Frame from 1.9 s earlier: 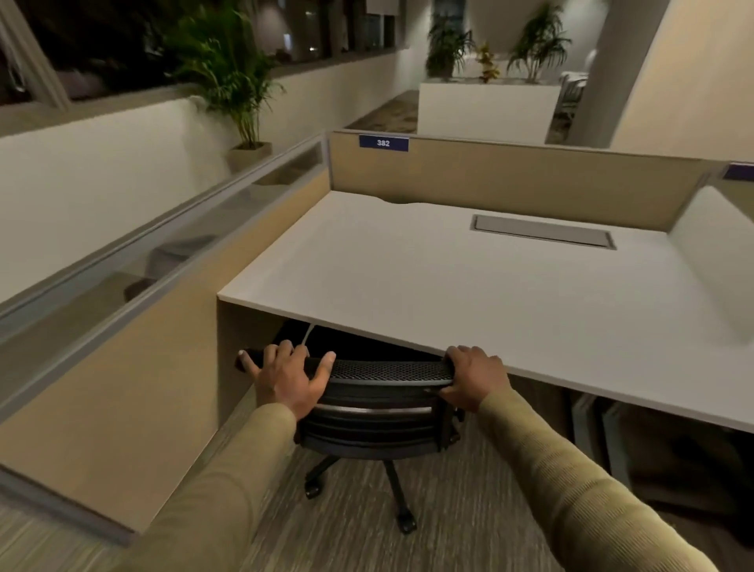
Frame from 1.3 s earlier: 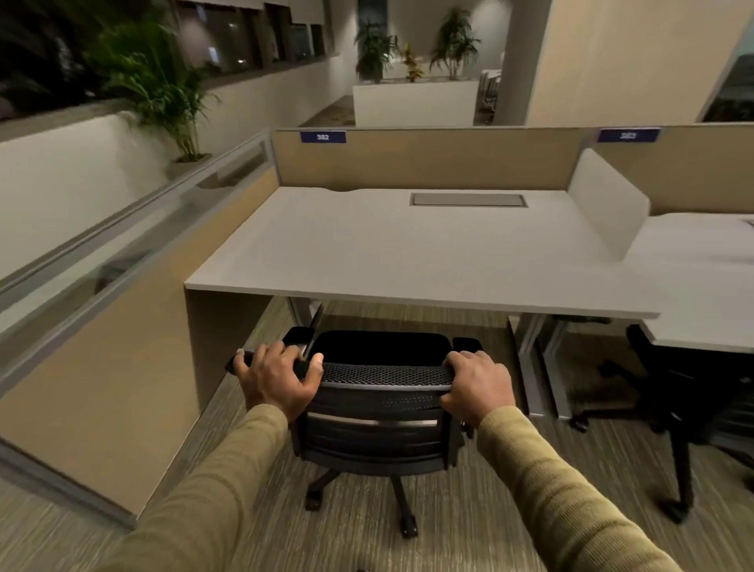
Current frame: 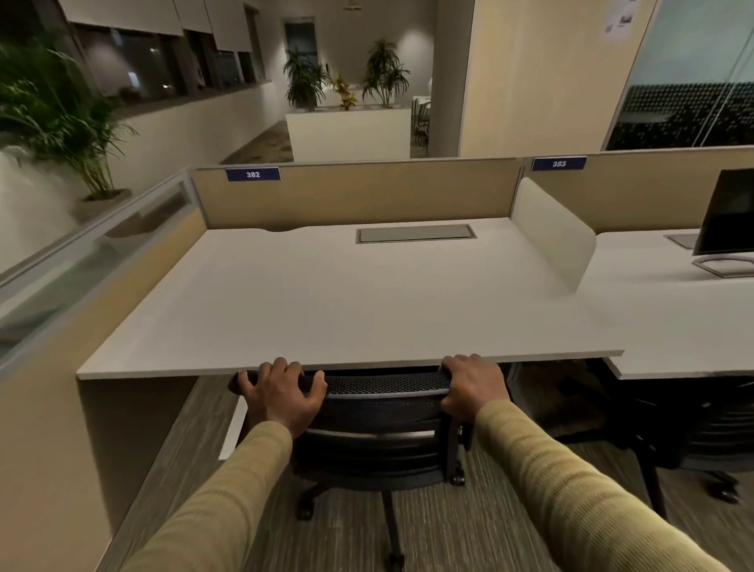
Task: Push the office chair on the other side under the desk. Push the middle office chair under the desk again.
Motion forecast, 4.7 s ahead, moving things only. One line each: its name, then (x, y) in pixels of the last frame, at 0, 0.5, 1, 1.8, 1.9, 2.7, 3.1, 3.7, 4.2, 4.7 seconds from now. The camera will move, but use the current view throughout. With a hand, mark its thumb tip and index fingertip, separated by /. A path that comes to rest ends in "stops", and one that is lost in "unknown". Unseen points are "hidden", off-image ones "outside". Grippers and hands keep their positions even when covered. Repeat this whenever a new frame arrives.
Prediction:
black mesh office chair: (371, 434) (371, 405) (383, 402) (562, 407) stops
black mesh office chair: (701, 425) (701, 425) (701, 425) (701, 425) (701, 425) (701, 425) (701, 425) outside outside outside
left hand: (320, 371)/(302, 385) (330, 344)/(313, 360) (362, 362)/(336, 343) outside outside outside outside outside outside outside
right hand: (440, 391)/(442, 370) (440, 357)/(440, 340) (449, 397)/(470, 340) outside outside outside outside outside outside outside

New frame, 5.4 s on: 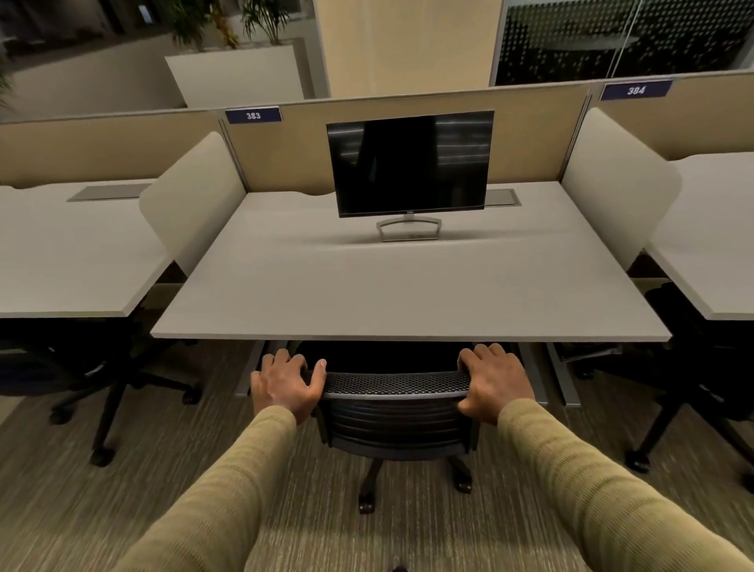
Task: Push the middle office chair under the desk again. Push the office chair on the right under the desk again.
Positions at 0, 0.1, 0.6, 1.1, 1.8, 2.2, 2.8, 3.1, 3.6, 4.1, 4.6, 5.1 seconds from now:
black mesh office chair: (395, 415) (400, 402) (406, 385) (406, 379) (387, 370) stops
black mesh office chair: (713, 360) (713, 360) (713, 360) (713, 360) (713, 360) (713, 360) (713, 360) (713, 360) (713, 360) outside outside outside
left hand: (322, 359)/(305, 376) (329, 345)/(312, 361) (339, 320)/(321, 329) (354, 317)/(334, 321) (690, 461)/(632, 395) outside outside outside outside outside outside outside
right hand: (458, 400)/(462, 368) (460, 385)/(464, 354) (459, 354)/(463, 326) (463, 358)/(471, 317) (743, 498)/outside outside outside outside outside outside outside outside

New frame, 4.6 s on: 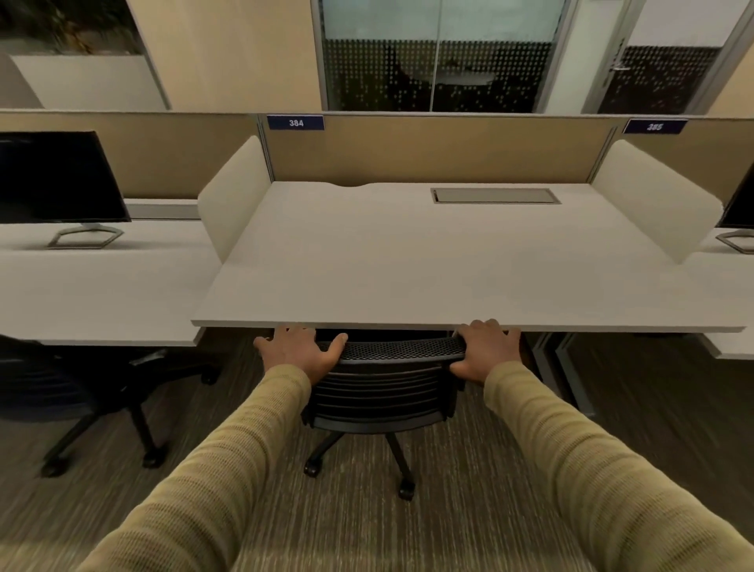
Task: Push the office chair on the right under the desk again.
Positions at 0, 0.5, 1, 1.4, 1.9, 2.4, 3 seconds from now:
black mesh office chair: (383, 383) (403, 437) (454, 454) (476, 419) (485, 376) (490, 364) (484, 360)
left hand: (343, 334)/(308, 348) (374, 398)/(332, 408) (443, 409)/(397, 428) (476, 368)/(431, 385) (478, 313)/(438, 324) (483, 301)/(447, 314) (436, 379)/(401, 338)
right hand: (449, 365)/(454, 340) (500, 431)/(502, 396) (577, 447)/(574, 410) (596, 403)/(591, 373) (595, 348)/(587, 323) (599, 330)/(585, 309) (505, 355)/(511, 303)

